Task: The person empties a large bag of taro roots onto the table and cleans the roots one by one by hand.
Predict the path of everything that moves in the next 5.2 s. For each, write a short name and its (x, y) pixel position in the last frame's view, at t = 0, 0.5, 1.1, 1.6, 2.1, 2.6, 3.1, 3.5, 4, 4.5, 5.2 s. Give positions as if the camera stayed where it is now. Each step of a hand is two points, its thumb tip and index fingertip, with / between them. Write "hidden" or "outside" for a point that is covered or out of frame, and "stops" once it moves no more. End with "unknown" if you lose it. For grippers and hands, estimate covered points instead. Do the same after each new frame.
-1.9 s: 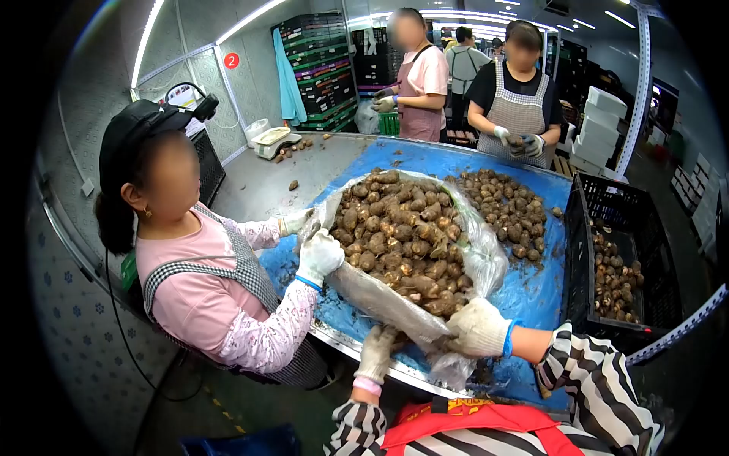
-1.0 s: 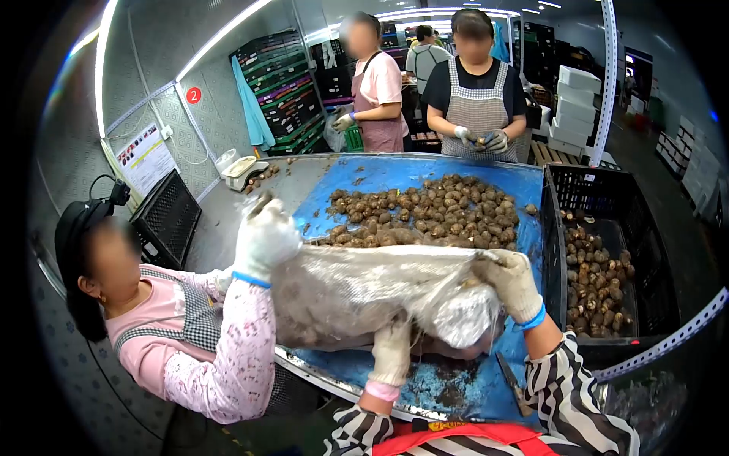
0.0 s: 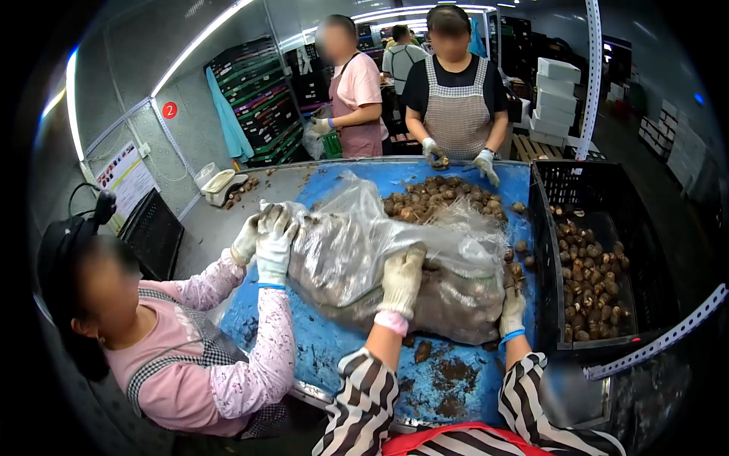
large translucent plastic sack: (393, 262) (386, 275) (399, 279) (386, 297) (367, 329) (359, 334) (360, 321) (374, 307) (389, 321) (395, 303) (395, 265)
heap of taro roots: (399, 274) (405, 262) (440, 228) (411, 245) (376, 260) (372, 264) (360, 258) (381, 243) (401, 236) (414, 222) hidden
left hand: (419, 249)/(427, 254) (399, 277)/(404, 283) (387, 247)/(385, 233) (392, 315)/(400, 321) (364, 398)/(377, 400) (356, 390)/(359, 384) (313, 352)/(324, 354) (325, 327)/(331, 332) (286, 359)/(292, 362) (304, 327)/(298, 313) (359, 208)/(370, 213)
right hand: (508, 284)/(505, 287) (492, 323)/(493, 324) (488, 293)/(486, 291) (529, 285)/(510, 279) (503, 290)/(491, 285) (503, 295)/(486, 290) (543, 282)/(517, 275) (542, 296)/(526, 275) (519, 288)/(498, 270) (566, 262)/(543, 242) (496, 196)/(492, 193)

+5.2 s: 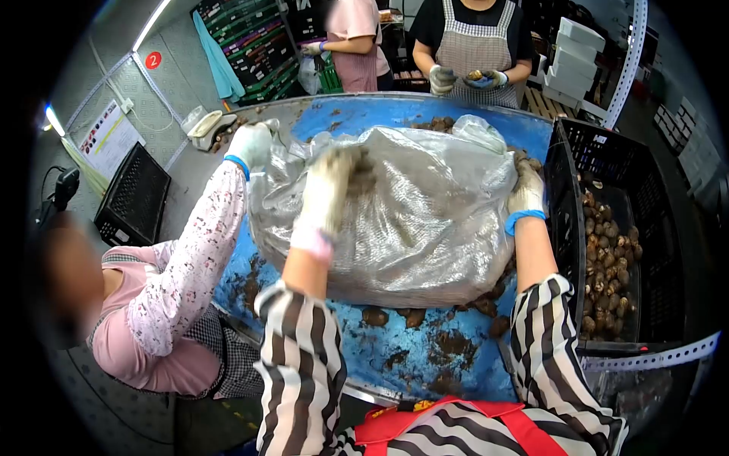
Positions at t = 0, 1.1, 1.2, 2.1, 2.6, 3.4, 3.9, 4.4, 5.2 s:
large translucent plastic sack: (393, 217) (369, 232) (362, 222) (330, 250) (313, 265) (309, 274) stops
heap of taro roots: hidden (428, 305) (426, 302) (430, 288) (430, 288) (430, 288) (430, 288) (430, 288) (451, 298)
wooden-handled knife: (505, 360) (505, 360) (505, 360) (505, 360) (505, 360) (507, 366) (508, 369) (526, 382) (544, 397)
left hand: (349, 149)/(364, 154) (248, 245)/(270, 238) (288, 231)/(297, 229) (308, 306)/(320, 310) (314, 315)/(304, 290) (329, 348)/(307, 329) (384, 349)/(353, 321) (345, 351)/(320, 329) (370, 369)/(345, 332)
right hand: (519, 150)/(513, 145) (509, 165)/(500, 156) (506, 167)/(500, 160) (470, 200)/(466, 193) (493, 269)/(482, 255) (513, 379)/(524, 362) (516, 378)/(522, 366) (531, 384)/(535, 374) (463, 373)/(474, 357)

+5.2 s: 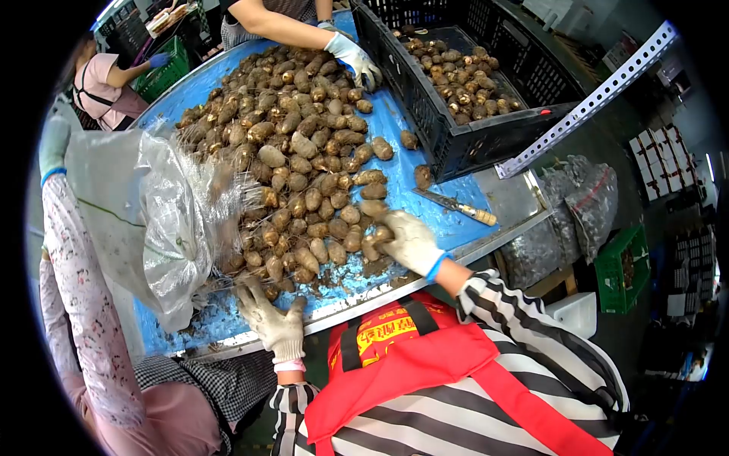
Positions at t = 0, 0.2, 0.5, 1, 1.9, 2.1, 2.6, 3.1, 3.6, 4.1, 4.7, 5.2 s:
heap of taro roots: (290, 160) (289, 150) (297, 132) stops
taro root with pale tip: hidden hidden hidden hidden (382, 150) (381, 154) (373, 177) (346, 232) (342, 228) (330, 228) (337, 231) (335, 235)
left hand: (298, 300)/(247, 277) (299, 297)/(255, 276) (290, 291)/(256, 279) (285, 290)/(255, 279) unknown
right hand: (383, 242)/(381, 221) (377, 227)/(373, 199) (399, 199)/(398, 174) (392, 191)/(392, 160) (380, 157)/(374, 138) (379, 162)/(383, 137) (390, 164)/(371, 159) (371, 210)/(357, 204) (357, 220)/(351, 212) (374, 214)/(361, 206) (347, 216)/(337, 210) (351, 231)/(336, 216)

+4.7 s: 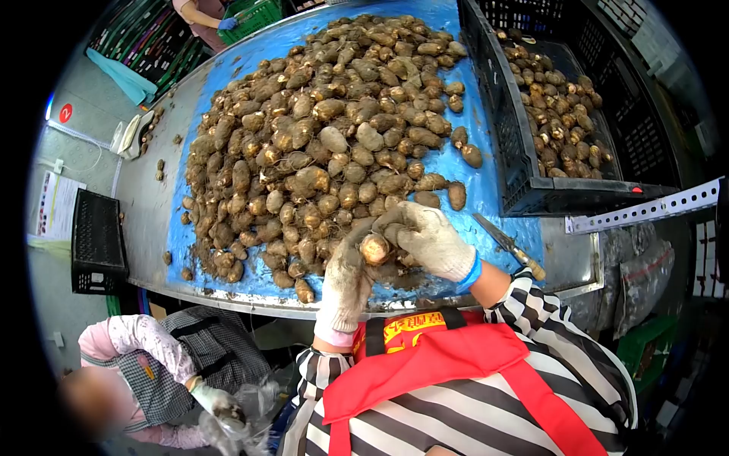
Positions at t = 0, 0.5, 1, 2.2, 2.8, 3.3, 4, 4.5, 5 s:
taro root with pale tip: (375, 247) (372, 250) (389, 257) (368, 230) (375, 242) (366, 231) (366, 237) (379, 248) (374, 253)
left hand: (352, 249)/(374, 222) (361, 258)/(371, 236) (384, 266)/(383, 240) (367, 239)/(353, 213) (363, 250)/(365, 223) (373, 241)/(347, 217) (366, 243)/(355, 220) (395, 266)/(360, 206) (386, 275)/(348, 209)
right hand: (391, 234)/(383, 223) (390, 253)/(378, 233) (403, 212)/(391, 188) (380, 250)/(374, 204) (390, 224)/(379, 214) (390, 241)/(387, 234) (390, 239)/(382, 230) (397, 243)/(381, 233) (405, 241)/(390, 223)

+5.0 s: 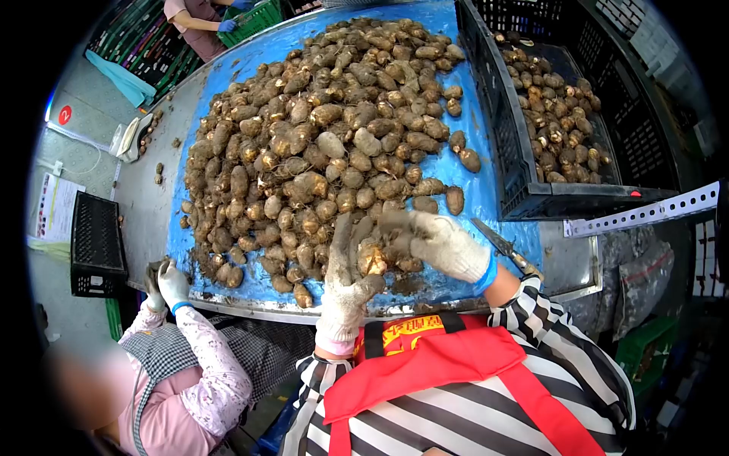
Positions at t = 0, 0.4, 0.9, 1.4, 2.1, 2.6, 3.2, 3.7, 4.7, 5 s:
taro root with pale tip: (371, 259) (378, 261) (383, 266) (376, 264) (372, 262) (364, 263) (365, 264) (370, 271) (383, 270) (383, 269)
left hand: (384, 281)/(346, 215) (394, 277)/(359, 217) (398, 286)/(363, 220) (387, 287)/(355, 219) (388, 284)/(360, 233) (378, 284)/(349, 231) (385, 287)/(354, 234) (387, 289)/(356, 239) (394, 289)/(358, 220) (388, 289)/(356, 224)
right hand: (403, 247)/(388, 229) (401, 225)/(397, 216) (384, 230)/(381, 224) (396, 226)/(390, 220) (397, 252)/(386, 234) (382, 250)/(378, 234) (389, 253)/(378, 244) (382, 254)/(373, 246) (391, 271)/(371, 247) (394, 230)/(379, 224)

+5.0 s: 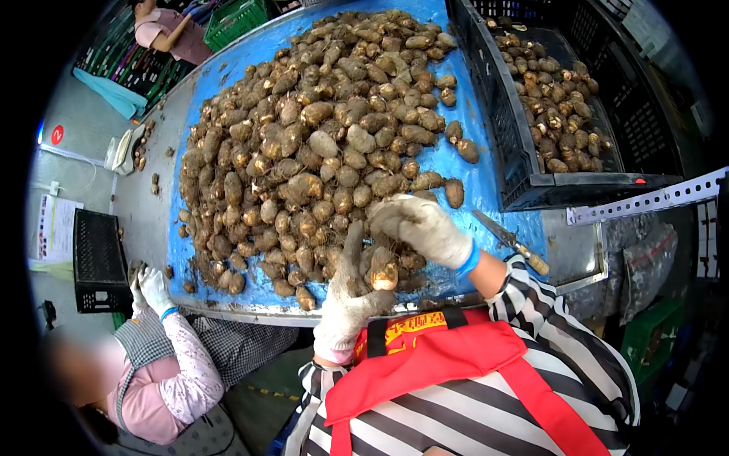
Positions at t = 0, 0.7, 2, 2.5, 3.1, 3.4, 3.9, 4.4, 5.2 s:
taro root with pale tip: (384, 270) (391, 279) (380, 279) (385, 275) (384, 276) (389, 274) (378, 269) (375, 265) (383, 286)
left hand: (390, 291)/(354, 225) (401, 295)/(359, 228) (390, 305)/(362, 233) (395, 299)/(367, 229) (391, 299)/(377, 244) (392, 294)/(372, 235) (357, 277)/(372, 238) (339, 270)/(378, 241) (354, 273)/(397, 276)
right hand: (393, 229)/(377, 223) (374, 258)/(372, 250) (387, 232)/(381, 225) (383, 235)/(384, 231) (401, 220)/(388, 220) (385, 258)/(389, 250) (393, 277)/(372, 242) (404, 241)/(394, 223) (396, 257)/(380, 254)

